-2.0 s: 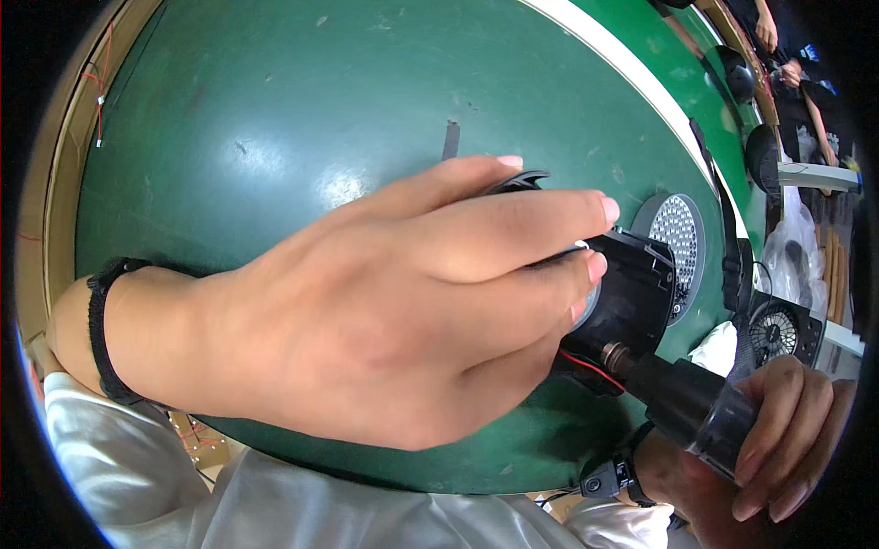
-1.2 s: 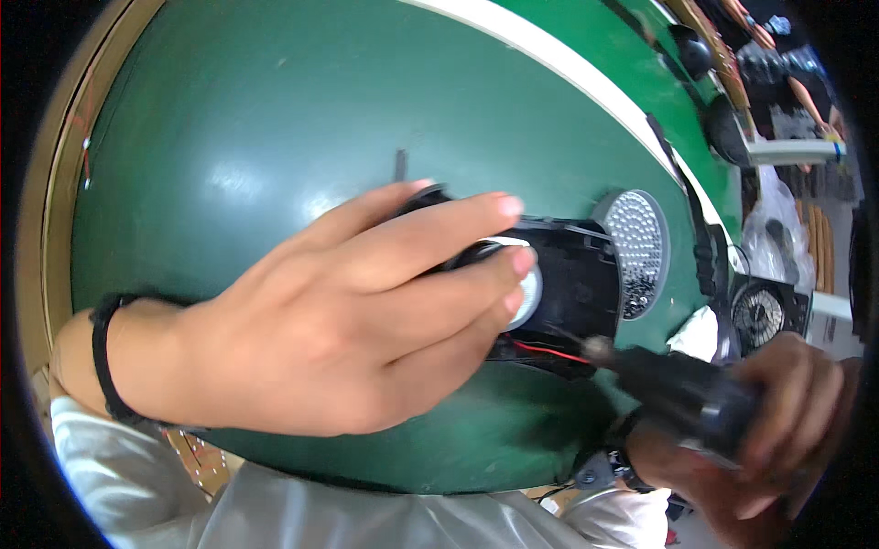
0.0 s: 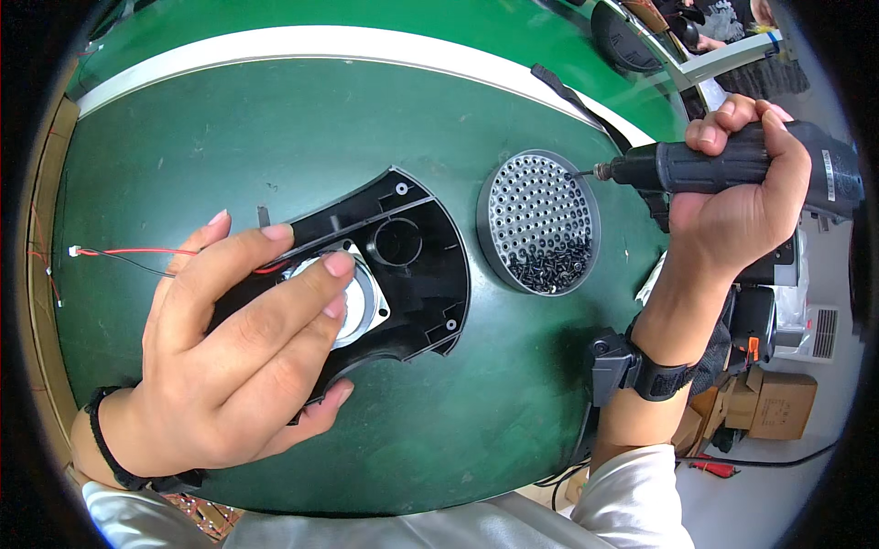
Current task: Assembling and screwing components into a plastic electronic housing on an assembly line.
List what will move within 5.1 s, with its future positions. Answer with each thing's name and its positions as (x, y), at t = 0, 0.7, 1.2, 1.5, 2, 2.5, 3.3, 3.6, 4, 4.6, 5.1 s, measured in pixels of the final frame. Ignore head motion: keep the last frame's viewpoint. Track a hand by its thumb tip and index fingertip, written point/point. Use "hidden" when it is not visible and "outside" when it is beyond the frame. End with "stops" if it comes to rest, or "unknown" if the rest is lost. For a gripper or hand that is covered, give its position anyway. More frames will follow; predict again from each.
black plastic housing with speaker and wires: (350, 285) (342, 290) (316, 302) (305, 299) (284, 309) (272, 329) (325, 105) outside outside stops
black plastic housing with speaker and wires: hidden hidden hidden hidden hidden hidden outside outside outside outside (356, 333)
dark gray electric screwdriver: (721, 165) (713, 161) (728, 381) (648, 376) (608, 351) (576, 349) (793, 283) (811, 290) (819, 279) (819, 268) (762, 184)
left hand: (314, 383)/(318, 305) (315, 383)/(334, 298) (346, 370)/(359, 313) (346, 375)/(358, 316) (341, 377)/(352, 317) (341, 361)/(352, 318) (314, 246)/(352, 134) outside outside (475, 18)/outside (278, 405)/(216, 344)

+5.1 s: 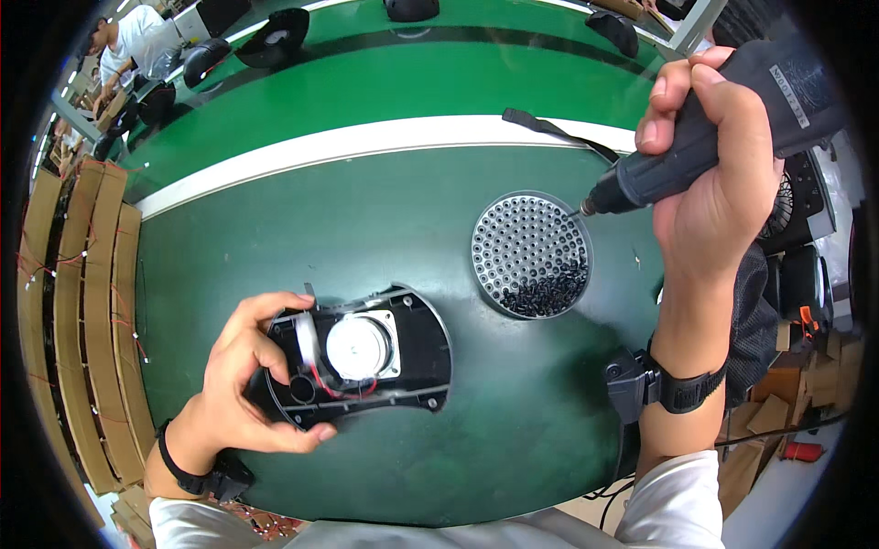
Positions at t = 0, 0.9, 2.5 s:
black plastic housing with speaker and wires: (354, 357) (371, 361) (436, 341)
dark gray electric screwdriver: (707, 137) (662, 141) hidden
left hand: (327, 427)/(276, 378) (359, 418)/(360, 356) (382, 360)/(368, 353)
right hand: (720, 81)/(691, 52) (672, 81)/(659, 66) unknown

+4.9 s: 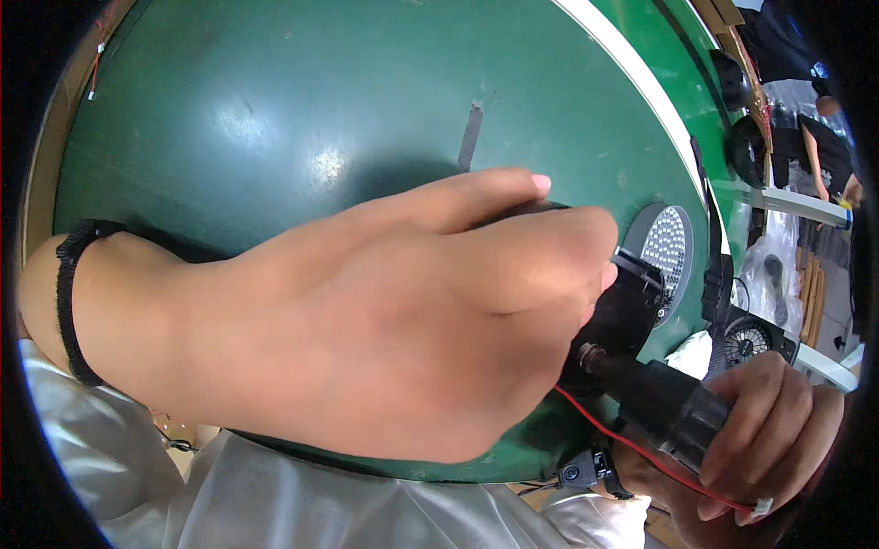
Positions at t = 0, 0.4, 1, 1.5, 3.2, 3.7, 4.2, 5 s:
black plastic housing with speaker and wires: (597, 302) (542, 285) (526, 270) (528, 272) (607, 282) (627, 294) (661, 302) (664, 290)
dark gray electric screwdriver: (680, 412) (736, 372) (786, 321) (785, 315) hidden hidden (713, 423) (713, 415)
left hand: (535, 318)/(554, 304) (447, 436)/(494, 261) (424, 335)/(516, 266) (426, 339)/(516, 276) (524, 302)/(643, 285) (498, 302)/(590, 266) (502, 296)/(584, 263) (475, 302)/(549, 274)

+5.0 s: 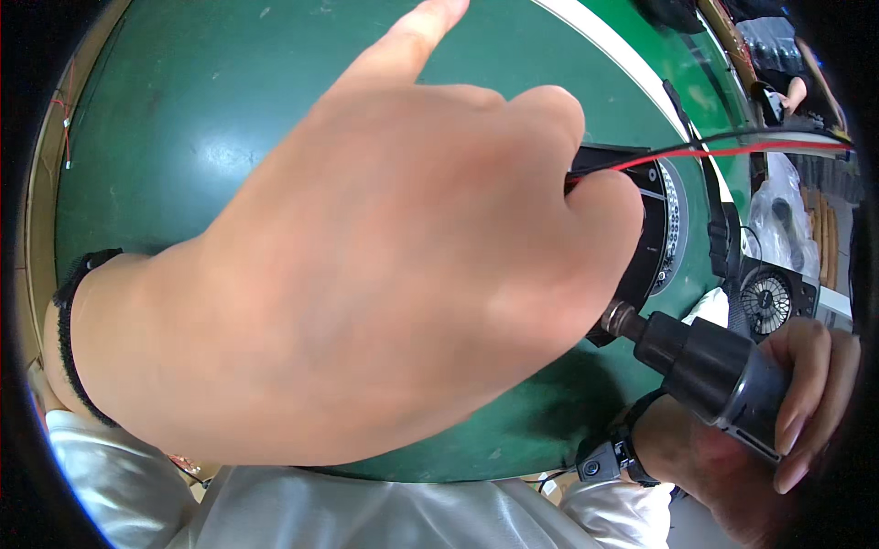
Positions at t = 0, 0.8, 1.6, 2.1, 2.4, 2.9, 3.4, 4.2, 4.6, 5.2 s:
black plastic housing with speaker and wires: (636, 240) (641, 228) (639, 192) (642, 223) (587, 214) (517, 220) (639, 30) outside outside outside
dark gray electric screwdriver: (721, 377) (717, 379) (694, 442) (720, 472) (766, 392) (818, 370) (828, 382) (838, 353) (842, 284) (842, 284)
round gray perforated screw tray: (672, 226) (672, 226) (672, 226) (672, 226) (672, 226) (672, 226) (672, 226) (672, 226) (696, 269) (618, 313)
left hand: (429, 289)/(494, 245) (416, 294)/(472, 258) (506, 253)/(566, 213) (508, 259)/(563, 228) (465, 246)/(526, 192) (433, 312)/(543, 198) (603, 67)/(624, 18) outside (643, 202)/(654, 127) (491, 285)/(530, 229)

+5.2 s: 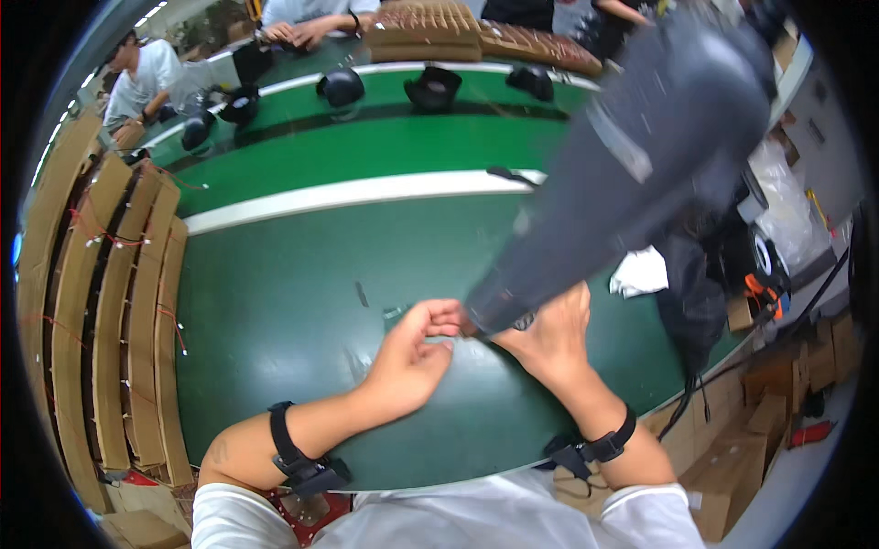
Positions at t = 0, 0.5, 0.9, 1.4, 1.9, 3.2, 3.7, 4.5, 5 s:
round gray perforated screw tray: (522, 320) (521, 299) (513, 281) (515, 287) (548, 267) (550, 286) (550, 286) (550, 286) (569, 288)
left hand: (450, 349)/(455, 312) (440, 340)/(441, 287) (425, 343)/(430, 280) (421, 346)/(429, 282) (417, 345)/(430, 280) (460, 344)/(470, 283) (529, 321)/(531, 238) (531, 323)/(537, 238) (490, 289)/(520, 226)
right hand: (490, 324)/(566, 256) (503, 335)/(554, 251) (493, 326)/(546, 227) (499, 334)/(543, 239) (523, 308)/(583, 227) (548, 364)/(559, 287) (567, 349)/(559, 281) (570, 351)/(595, 255) (560, 326)/(597, 249)

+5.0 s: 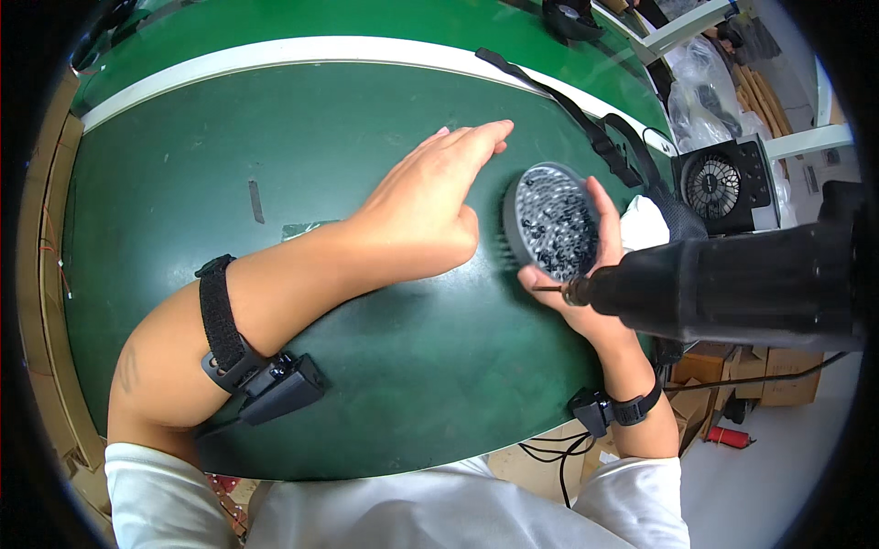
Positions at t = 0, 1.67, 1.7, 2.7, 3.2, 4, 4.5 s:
dark gray electric screwdriver: (742, 288) (742, 288) (742, 288) (742, 288) (742, 288) (742, 288) (765, 147)
round gray perforated screw tray: (554, 224) (543, 227) (543, 227) (569, 204) (564, 203) (585, 204) (585, 204)
left hand: (446, 204)/(508, 125) (386, 285)/(398, 263) (382, 280)/(395, 262) (375, 170)/(397, 136) (379, 176)/(403, 147) (479, 5)/outside (477, 6)/outside
right hand: (529, 269)/(594, 183) (527, 328)/(535, 211) (532, 324)/(539, 206) (513, 242)/(610, 168) (505, 252)/(591, 168) (622, 236)/(648, 165) (709, 316)/(781, 159)

